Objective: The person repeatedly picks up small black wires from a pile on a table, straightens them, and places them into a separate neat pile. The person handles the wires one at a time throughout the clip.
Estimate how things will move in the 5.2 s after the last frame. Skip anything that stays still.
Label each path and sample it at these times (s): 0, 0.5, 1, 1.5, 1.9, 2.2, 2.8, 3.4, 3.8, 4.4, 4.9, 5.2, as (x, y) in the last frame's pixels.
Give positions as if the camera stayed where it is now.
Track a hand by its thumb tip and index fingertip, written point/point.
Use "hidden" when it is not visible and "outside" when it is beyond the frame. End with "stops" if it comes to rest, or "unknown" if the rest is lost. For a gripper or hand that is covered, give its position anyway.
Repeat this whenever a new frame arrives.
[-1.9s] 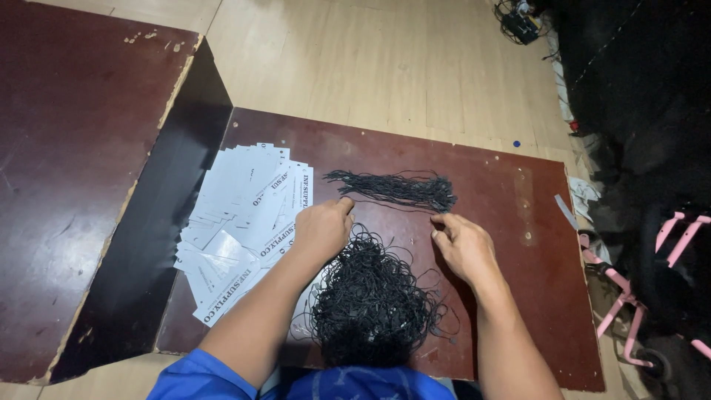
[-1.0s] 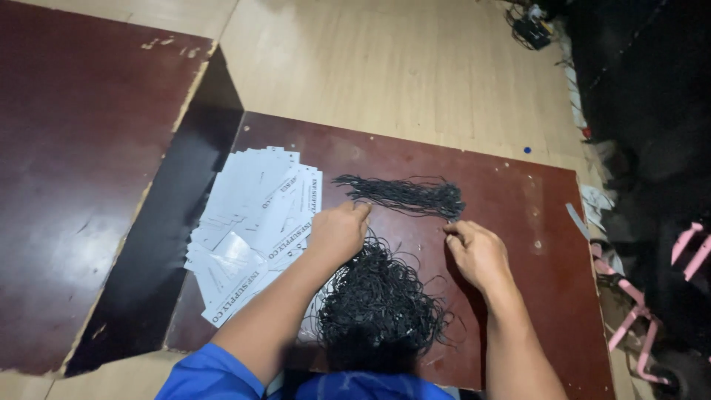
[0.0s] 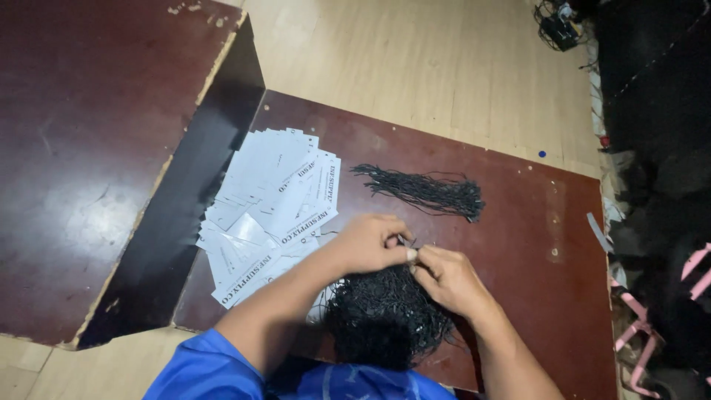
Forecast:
black string: hidden hidden (434, 267) (424, 254) (424, 245) (450, 234) (416, 218) (423, 219) (421, 216) (414, 215) (414, 215) (418, 211)
left hand: (410, 254)/(413, 241) (411, 255)/(408, 237) (419, 278)/(422, 279) (422, 260)/(427, 259) (419, 246)/(421, 247) (410, 247)/(411, 248) (372, 203)/(371, 207) (381, 209)/(382, 211) (376, 202)/(376, 206) (355, 199)/(359, 195) (357, 208)/(362, 206) (366, 215)/(369, 216)
right hand: (415, 269)/(420, 272) (422, 262)/(422, 259) (442, 262)/(444, 258) (416, 266)/(414, 238) (428, 249)/(425, 252) (507, 219)/(505, 216) (469, 239)/(463, 236) (468, 233)/(464, 232) (472, 231)/(469, 229) (479, 235)/(476, 228) (464, 242)/(457, 234) (467, 242)/(462, 234)

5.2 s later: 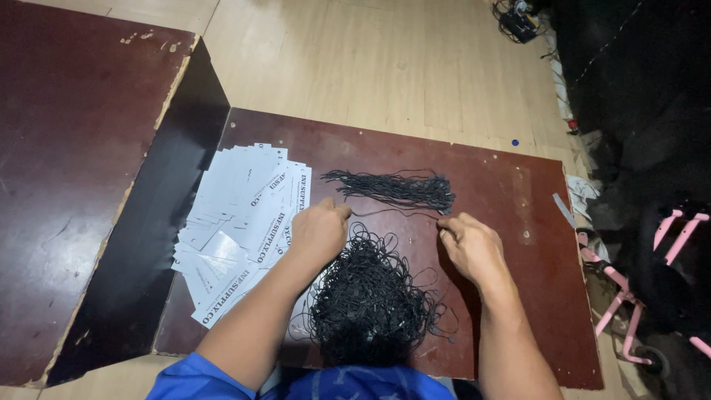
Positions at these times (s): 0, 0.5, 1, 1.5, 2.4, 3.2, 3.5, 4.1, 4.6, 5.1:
left hand: (341, 219)/(345, 220) (342, 216)/(344, 207) (341, 214)/(340, 204) (378, 222)/(369, 171) (367, 195)/(356, 183) (367, 185)/(359, 179) (359, 186)/(356, 177) (379, 230)/(381, 227) (376, 232)/(379, 229) (394, 256)/(402, 236)
right hand: (443, 235)/(438, 227) (447, 233)/(443, 219) (459, 215)/(462, 201) (414, 208)/(426, 162) (421, 214)/(428, 174) (428, 199)/(428, 178) (427, 200)/(428, 178) (400, 228)/(395, 221) (384, 258)/(395, 257) (403, 244)/(401, 240)

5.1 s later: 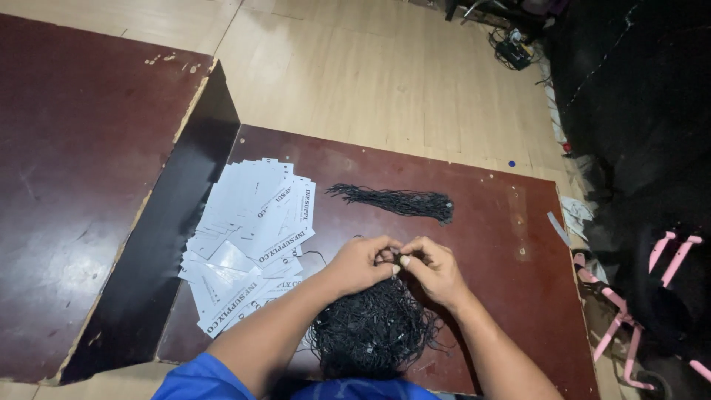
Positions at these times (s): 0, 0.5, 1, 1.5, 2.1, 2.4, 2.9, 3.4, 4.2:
black string: hidden (403, 251) (401, 255) (393, 246) (379, 241) (379, 245) (398, 251) (400, 258) (430, 261)
left hand: (394, 269)/(402, 250) (391, 262)/(396, 260) (387, 260)/(398, 254) (380, 243)/(387, 237) (368, 242)/(373, 233) (371, 235)/(376, 225) (382, 261)/(392, 261) (399, 262)/(398, 220) (399, 303)/(408, 300)
right hand: (402, 258)/(401, 253) (416, 245)/(411, 237) (412, 251)/(407, 246) (408, 254)/(404, 253) (391, 248)/(386, 244) (386, 252)/(390, 255) (409, 247)/(404, 246) (403, 259)/(403, 258) (479, 222)/(483, 214)

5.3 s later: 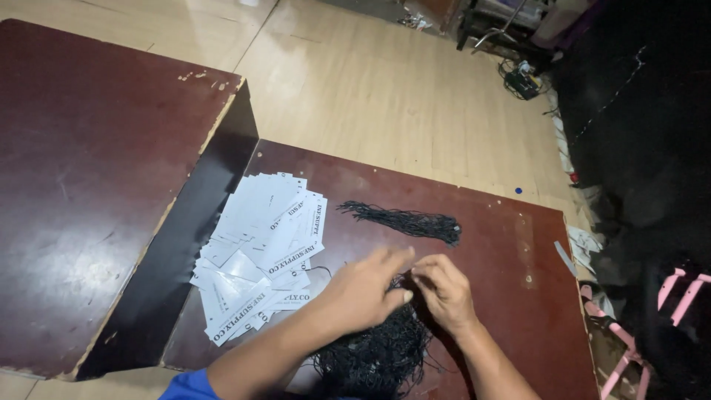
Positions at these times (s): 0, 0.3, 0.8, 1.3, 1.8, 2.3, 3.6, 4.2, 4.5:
black string: (408, 277) (428, 275) (401, 245) (404, 244) (403, 240) (403, 234) hidden hidden hidden
left hand: (408, 294)/(412, 251) (412, 277)/(416, 278) (361, 238)/(356, 234) (351, 247)/(354, 245) (356, 250)/(355, 233) (364, 245)/(359, 223) (383, 288)/(385, 282) (408, 307)/(411, 283) (394, 300)/(403, 304)
right hand: (414, 274)/(415, 273) (445, 261)/(445, 262) (445, 256)/(444, 249) (458, 258)/(451, 253) (454, 260)/(449, 256) (451, 259)/(450, 249) (417, 296)/(411, 291) (412, 288)/(412, 288) (421, 283)/(419, 285)

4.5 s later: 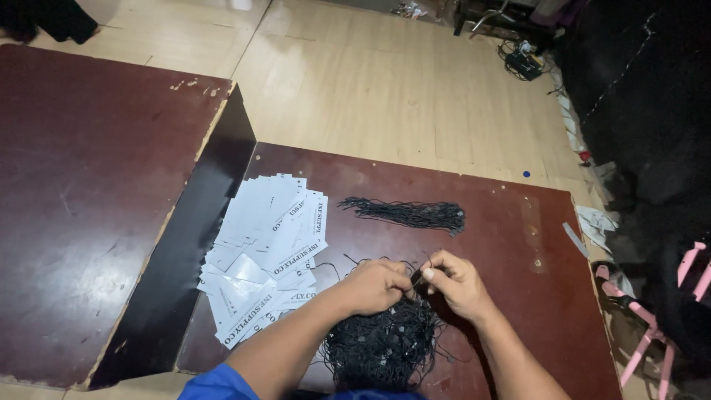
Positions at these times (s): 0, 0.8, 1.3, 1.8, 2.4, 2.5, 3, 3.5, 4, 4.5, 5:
black string: (420, 273) (423, 279) (414, 269) (417, 278) (406, 256) (404, 252) (412, 249) (419, 245) (432, 264) (431, 252) (409, 242)
left hand: (401, 291)/(410, 295) (402, 311)/(417, 309) (403, 275)/(410, 272) (417, 274)/(419, 284) (413, 284)/(426, 280) (411, 289)/(432, 288) (370, 229)/(382, 218) (372, 245)/(373, 245) (427, 314)/(427, 314) (394, 252)/(399, 251) (369, 235)/(363, 233)
right hand: (427, 272)/(425, 274) (430, 264)/(425, 262) (431, 291)/(426, 290) (419, 281)/(410, 253) (422, 280)/(410, 253) (418, 290)/(404, 264) (456, 252)/(448, 248) (485, 237)/(481, 223) (454, 253)/(445, 245) (469, 245)/(468, 240) (452, 246)/(453, 242)

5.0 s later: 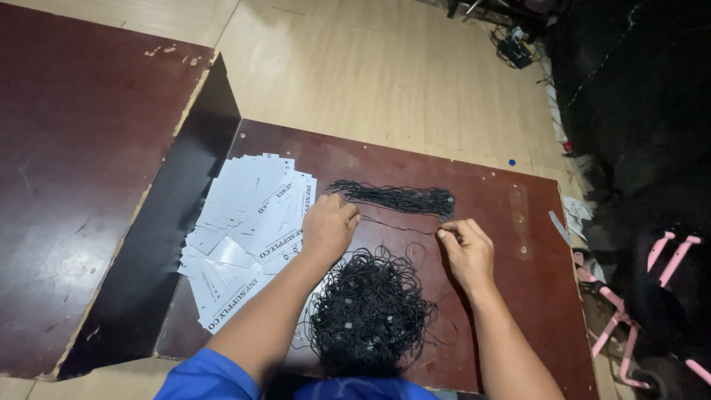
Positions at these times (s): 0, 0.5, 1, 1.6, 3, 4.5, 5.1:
black string: hidden hidden hidden hidden hidden (414, 231) (396, 223)
left hand: (358, 219)/(352, 216) (355, 217)/(350, 217) (329, 207)/(331, 203) (347, 219)/(350, 208) (354, 220)/(349, 210) (364, 227)/(366, 228) (342, 209)/(345, 207)
right hand: (441, 232)/(442, 227) (442, 237)/(437, 227) (457, 234)/(450, 226) (446, 241)/(441, 230) (433, 242)/(430, 234) (467, 231)/(470, 220) (454, 234)/(445, 224)

